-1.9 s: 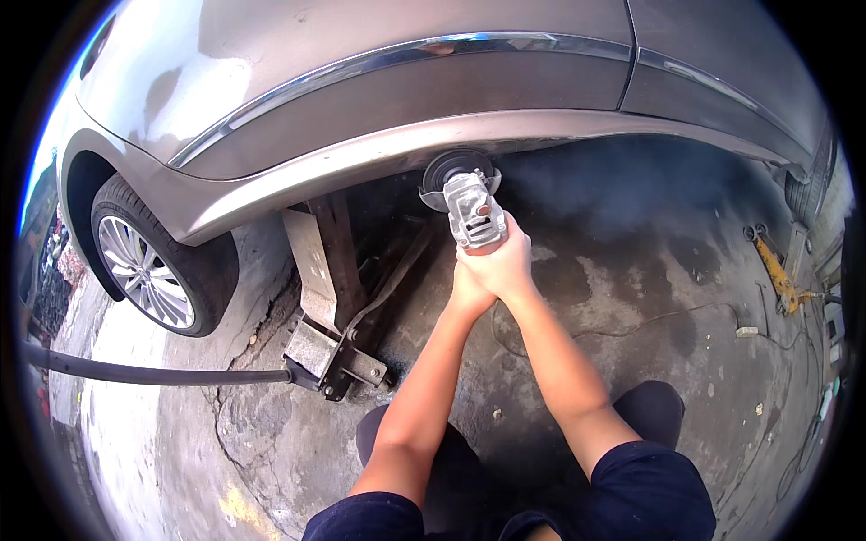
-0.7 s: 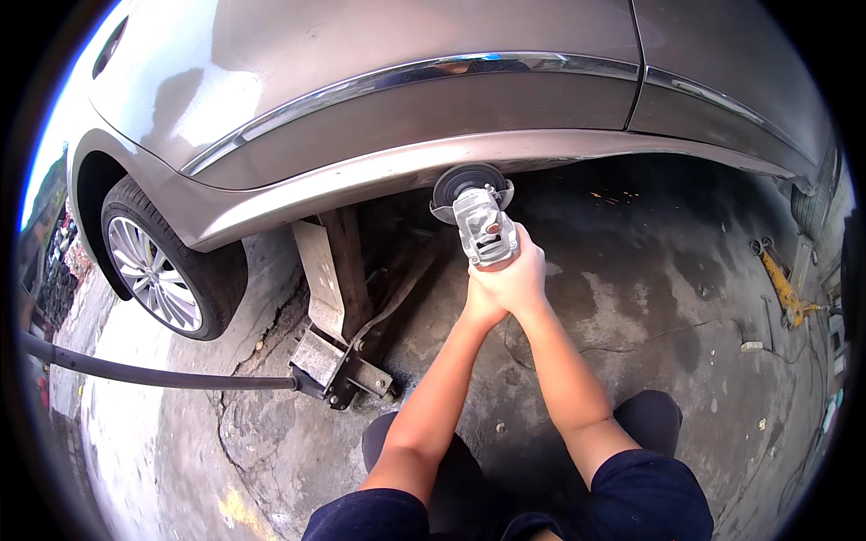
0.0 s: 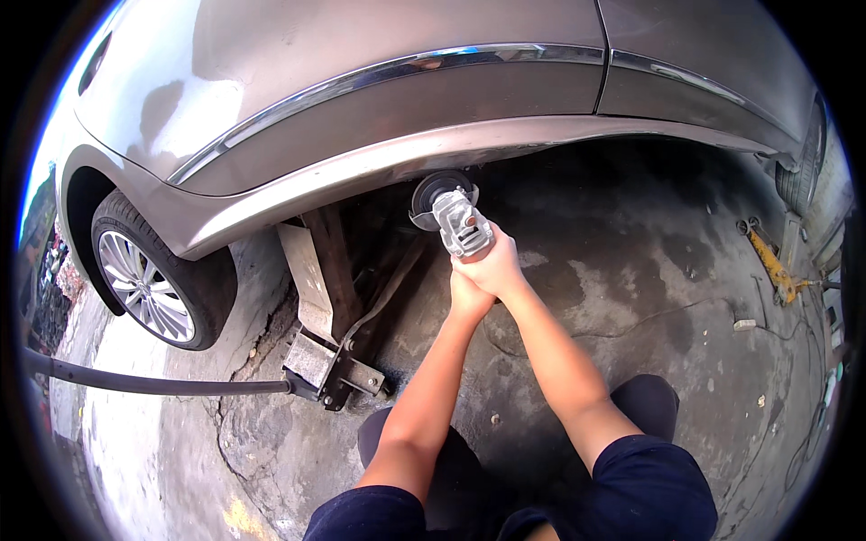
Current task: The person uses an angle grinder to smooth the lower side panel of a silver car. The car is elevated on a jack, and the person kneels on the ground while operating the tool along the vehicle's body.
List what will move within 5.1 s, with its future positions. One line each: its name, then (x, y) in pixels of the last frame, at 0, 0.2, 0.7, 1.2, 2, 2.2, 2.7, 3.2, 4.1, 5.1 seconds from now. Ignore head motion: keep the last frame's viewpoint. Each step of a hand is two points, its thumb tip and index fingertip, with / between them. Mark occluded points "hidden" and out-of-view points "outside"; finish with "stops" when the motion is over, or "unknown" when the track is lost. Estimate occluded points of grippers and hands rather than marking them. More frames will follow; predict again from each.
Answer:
orange and silver angle grinder: (460, 225) (487, 220) (486, 223) (421, 234) (404, 235) (429, 229) (438, 225) (427, 225) (415, 234) (441, 226)
left hand: (504, 264)/(494, 243) (496, 259)/(479, 245) (466, 263)/(451, 243) (422, 264)/(401, 251) (440, 269)/(416, 263) (443, 269)/(421, 265) (459, 272)/(434, 245) (460, 276)/(438, 247) (464, 273)/(448, 247) (468, 265)/(443, 246)
right hand: (455, 256)/(469, 227) (463, 252)/(470, 228) (460, 252)/(464, 224) (407, 270)/(408, 244) (397, 268)/(404, 243) (405, 263)/(410, 241) (410, 260)/(426, 235) (406, 263)/(423, 235) (412, 262)/(428, 233) (421, 259)/(431, 234)

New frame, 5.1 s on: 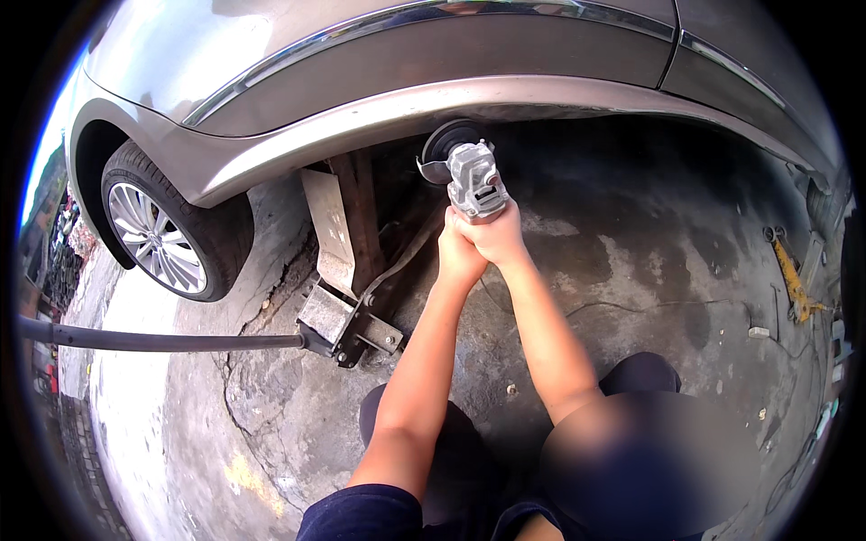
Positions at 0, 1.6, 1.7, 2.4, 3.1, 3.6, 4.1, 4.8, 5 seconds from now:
orange and silver angle grinder: (474, 181) (466, 187) (469, 188) (458, 190) (461, 187) (433, 195) (494, 181) (486, 180) (481, 185)
left hand: (499, 226)/(473, 203) (484, 228)/(457, 220) (482, 231)/(455, 224) (470, 228)/(444, 221) (452, 222)/(428, 217) (450, 232)/(427, 227) (472, 218)/(448, 208) (467, 220)/(450, 211) (477, 216)/(455, 206)
right hand: (450, 214)/(462, 189) (448, 218)/(455, 194) (446, 219)/(453, 197) (438, 220)/(447, 189) (436, 222)/(437, 192) (422, 227)/(423, 205) (475, 210)/(474, 188) (467, 210)/(470, 187) (464, 215)/(467, 185)

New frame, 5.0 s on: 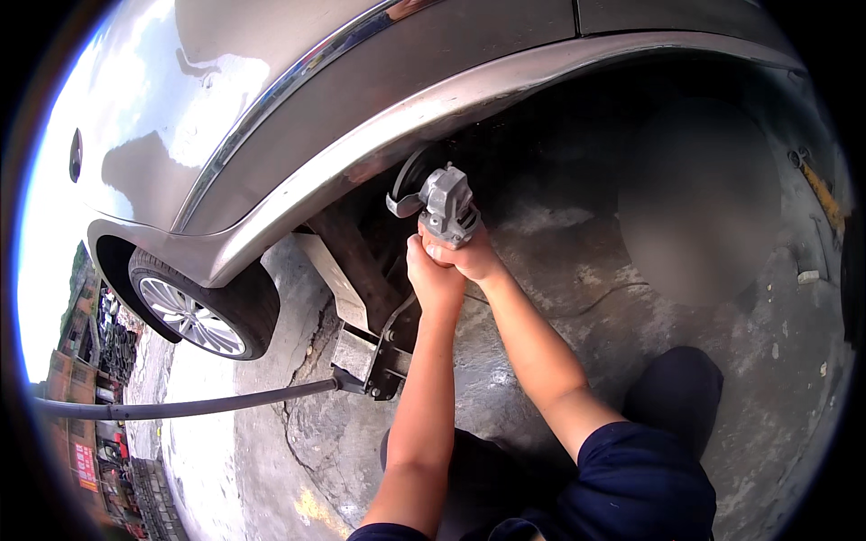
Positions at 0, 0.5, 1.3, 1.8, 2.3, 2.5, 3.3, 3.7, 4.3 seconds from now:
orange and silver angle grinder: (445, 210) (454, 204) (472, 192) (490, 185) (602, 252) (597, 264) (537, 323) (527, 349) (471, 322)
left hand: (454, 241)/(431, 237) (456, 242)/(436, 237) (508, 227)/(477, 211) (520, 232)/(488, 222) (588, 332)/(586, 268) (567, 346)/(599, 297) (530, 381)/(524, 362) (518, 396)/(502, 379) (475, 364)/(453, 357)
right hand: (429, 249)/(427, 216) (433, 247)/(430, 221) (454, 230)/(462, 187) (479, 228)/(477, 200) (585, 251)/(587, 247) (591, 253)/(595, 246) (539, 311)/(531, 311) (520, 348)/(517, 347) (517, 361)/(531, 362)

